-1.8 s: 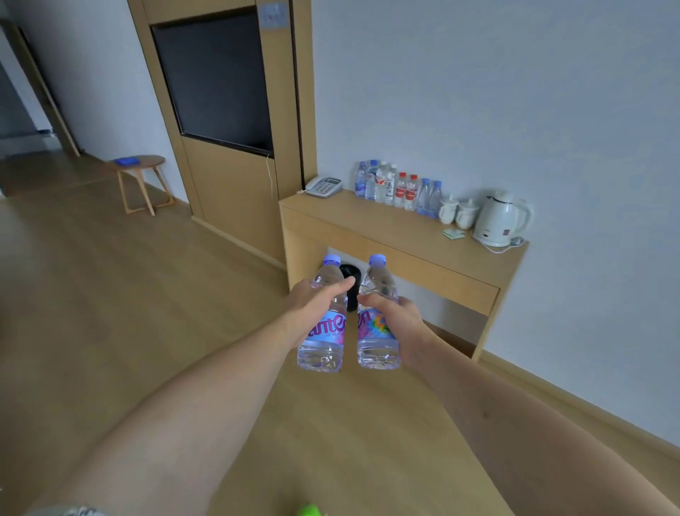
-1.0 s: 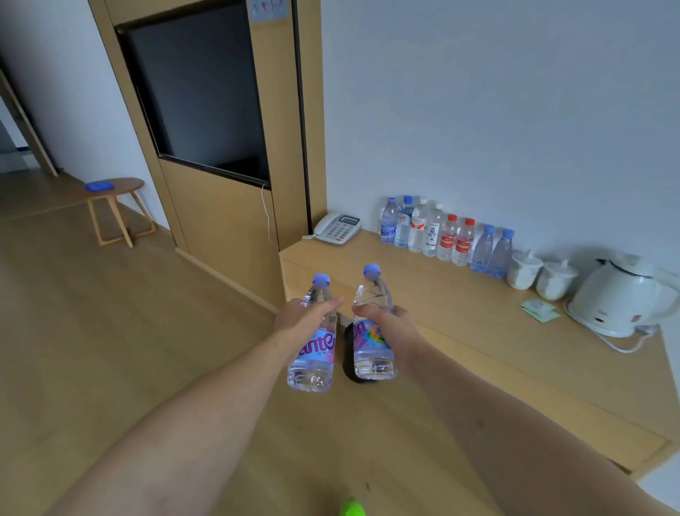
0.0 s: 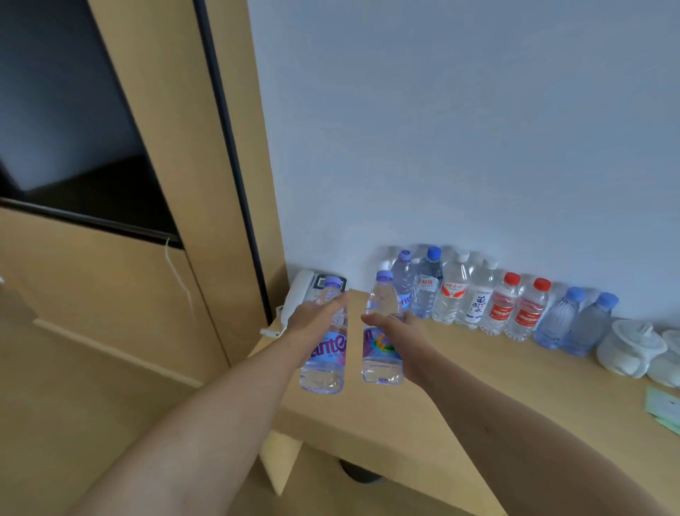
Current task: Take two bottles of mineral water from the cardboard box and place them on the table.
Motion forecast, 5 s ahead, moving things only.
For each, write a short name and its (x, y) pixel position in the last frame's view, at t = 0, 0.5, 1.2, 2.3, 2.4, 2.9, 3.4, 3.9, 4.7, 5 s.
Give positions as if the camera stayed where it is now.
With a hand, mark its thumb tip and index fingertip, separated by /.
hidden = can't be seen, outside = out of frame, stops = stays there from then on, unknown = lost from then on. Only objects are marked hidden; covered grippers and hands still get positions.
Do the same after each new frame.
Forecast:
purple-capped Ganten water bottle: (326, 338) (347, 292) (374, 273) (372, 266) (373, 265) (373, 264) (372, 264) hidden hidden hidden
purple-capped Ganten water bottle: (382, 331) (383, 307) (384, 300) (370, 290) (369, 287) (369, 286) (368, 285) (362, 293) hidden hidden
left hand: (351, 291)/(341, 312) (364, 274)/(351, 273) (389, 266)/(374, 259) (378, 261)/(370, 256) (379, 260)/(371, 256) (377, 262)/(374, 255) (375, 262)/(373, 255) (396, 259)/(394, 246) outside unknown
right hand: (360, 319)/(380, 317) (372, 309)/(388, 290) (384, 313)/(384, 289) (362, 291)/(369, 276) (369, 290)/(367, 267) (371, 291)/(376, 274) (371, 292)/(374, 274) (392, 304)/(418, 281) outside unknown

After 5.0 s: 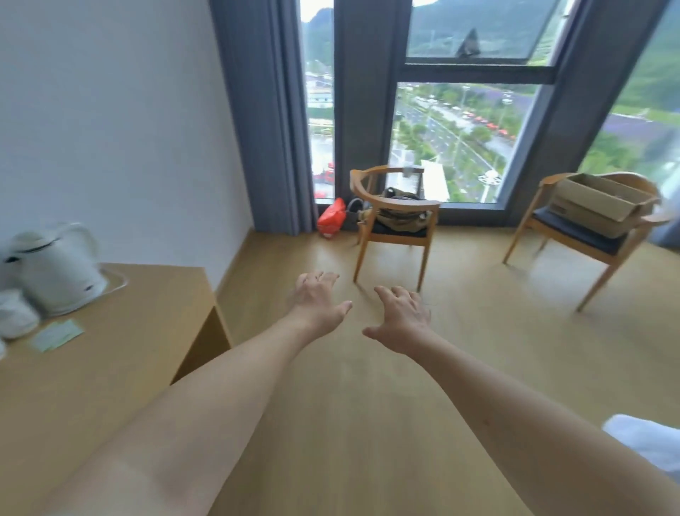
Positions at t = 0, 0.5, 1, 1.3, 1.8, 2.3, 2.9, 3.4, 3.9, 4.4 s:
purple-capped Ganten water bottle: hidden hidden hidden hidden hidden hidden hidden (574, 190) (575, 192) (588, 181)
left hand: (351, 300)/(334, 272) (491, 256)/(484, 233) (560, 207)/(558, 192) (583, 200)/(581, 187) (599, 175)/(597, 165) (607, 155)/(607, 149) (600, 174)/(599, 174) (585, 193)/(590, 200) (582, 197)/(588, 204) (592, 184)/(596, 186)
right hand: (361, 328)/(377, 285) (492, 278)/(514, 254) (558, 219)/(584, 206) (579, 210)/(601, 200) (597, 186)/(612, 181) (607, 165)/(621, 164) (609, 181)/(618, 184) (606, 206)/(602, 208) (605, 212)/(598, 213) (601, 201)/(604, 201)

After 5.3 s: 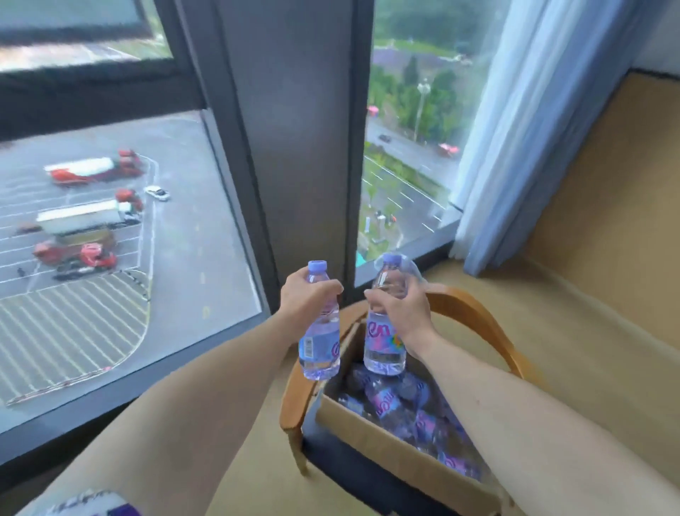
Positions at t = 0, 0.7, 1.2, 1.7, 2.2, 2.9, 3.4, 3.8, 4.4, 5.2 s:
purple-capped Ganten water bottle: (319, 323) outside hidden hidden hidden hidden hidden hidden hidden hidden
purple-capped Ganten water bottle: (386, 317) (188, 435) hidden hidden hidden hidden hidden hidden hidden hidden
left hand: (337, 291)/(328, 289) (47, 469)/(23, 477) unknown
right hand: (364, 292)/(384, 288) (114, 439)/(134, 390) unknown

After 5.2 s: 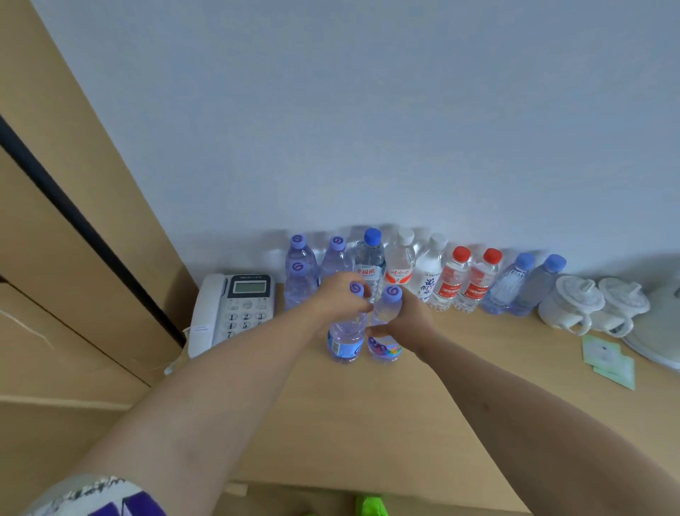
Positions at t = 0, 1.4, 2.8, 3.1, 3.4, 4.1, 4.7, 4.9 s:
purple-capped Ganten water bottle: (347, 325) (333, 297) (318, 309) (335, 320) (335, 320) hidden hidden hidden
purple-capped Ganten water bottle: (386, 323) (366, 295) (354, 307) (373, 312) (373, 312) hidden hidden hidden
left hand: (367, 308)/(369, 299) (330, 275)/(343, 275) (328, 280)/(334, 273) (386, 271)/(400, 245) (496, 322)/(510, 293) outside unknown
right hand: (366, 334)/(382, 303) (363, 288)/(375, 284) (363, 291)/(376, 266) (400, 310)/(418, 284) (506, 352)/(544, 320) outside unknown

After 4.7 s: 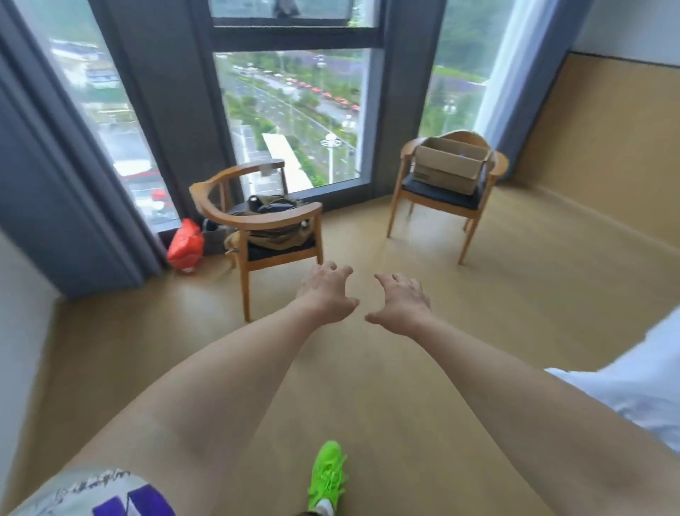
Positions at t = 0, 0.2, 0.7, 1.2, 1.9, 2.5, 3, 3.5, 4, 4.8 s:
purple-capped Ganten water bottle: hidden hidden hidden hidden (439, 160) (439, 160) (439, 160) (440, 165) (441, 157) (428, 95)
purple-capped Ganten water bottle: hidden hidden (464, 158) (464, 158) (464, 158) (464, 158) (464, 158) (464, 166) (471, 158) (449, 94)
left hand: (359, 299)/(349, 267) (386, 243)/(380, 219) (432, 212)/(430, 197) (455, 162)/(451, 152) (447, 134)/(444, 131) (445, 139)/(442, 138) (445, 159)/(448, 161) (438, 168)/(443, 171) (436, 160)/(440, 161) (435, 95)/(431, 96)
right hand: (363, 314)/(379, 272) (392, 260)/(411, 232) (437, 214)/(455, 203) (457, 166)/(469, 157) (449, 137)/(459, 134) (452, 143)/(460, 144) (458, 160)/(469, 161) (457, 168)/(468, 168) (463, 160)/(473, 161) (448, 84)/(447, 92)

